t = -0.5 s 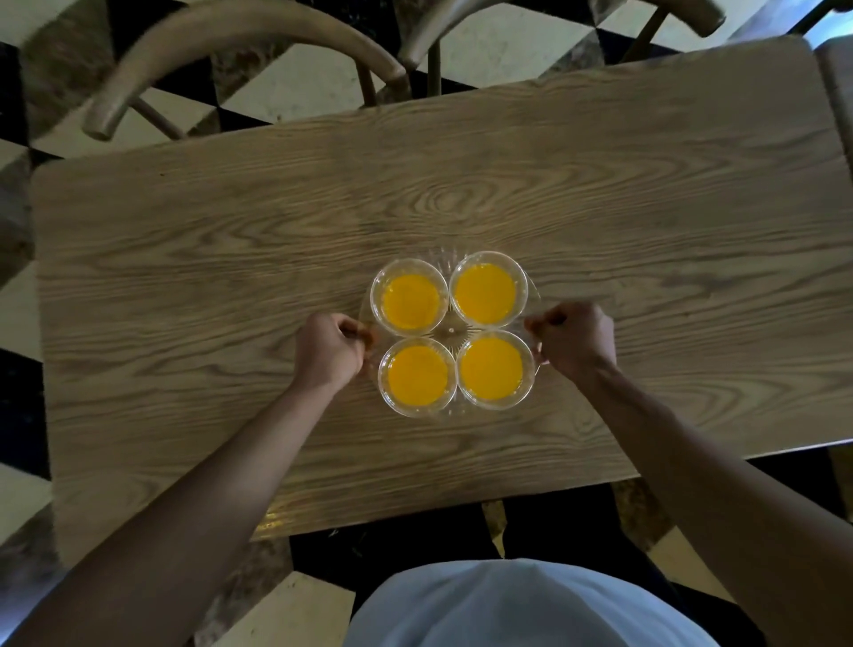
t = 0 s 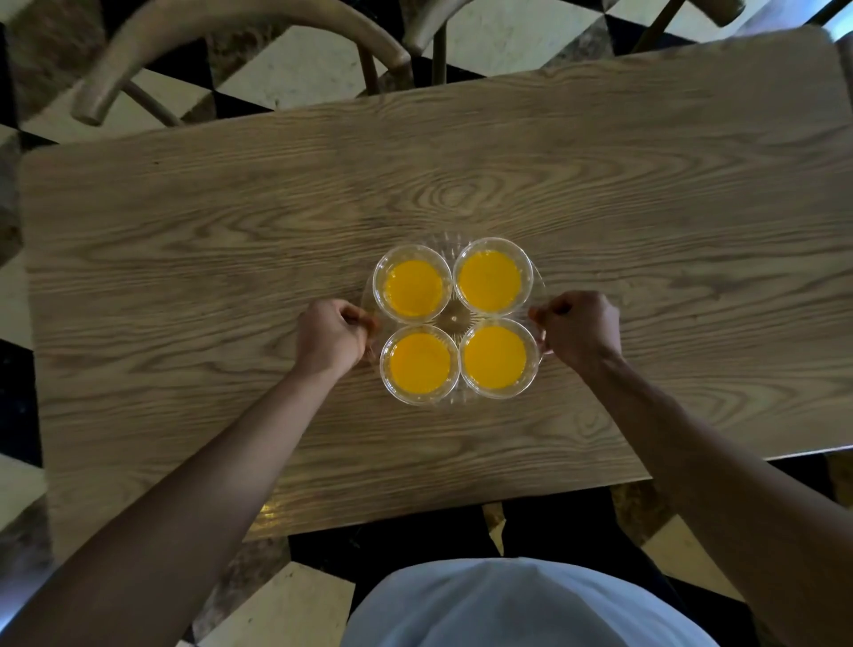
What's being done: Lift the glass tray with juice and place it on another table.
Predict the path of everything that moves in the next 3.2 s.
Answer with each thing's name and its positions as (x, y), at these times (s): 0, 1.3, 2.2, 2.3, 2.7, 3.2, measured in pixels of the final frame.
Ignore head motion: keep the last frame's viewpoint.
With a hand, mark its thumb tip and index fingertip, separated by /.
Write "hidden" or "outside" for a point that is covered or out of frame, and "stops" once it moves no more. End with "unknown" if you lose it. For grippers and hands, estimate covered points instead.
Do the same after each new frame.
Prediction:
left hand: (360, 328)/(371, 327) (368, 323)/(374, 325) (365, 353)/(362, 345) (367, 362)/(361, 350) (403, 424)/(373, 396) (456, 489)/(390, 420)
right hand: (538, 310)/(539, 322) (533, 303)/(538, 315) (553, 336)/(555, 324) (552, 346)/(559, 320) (554, 406)/(562, 348) (569, 459)/(566, 388)

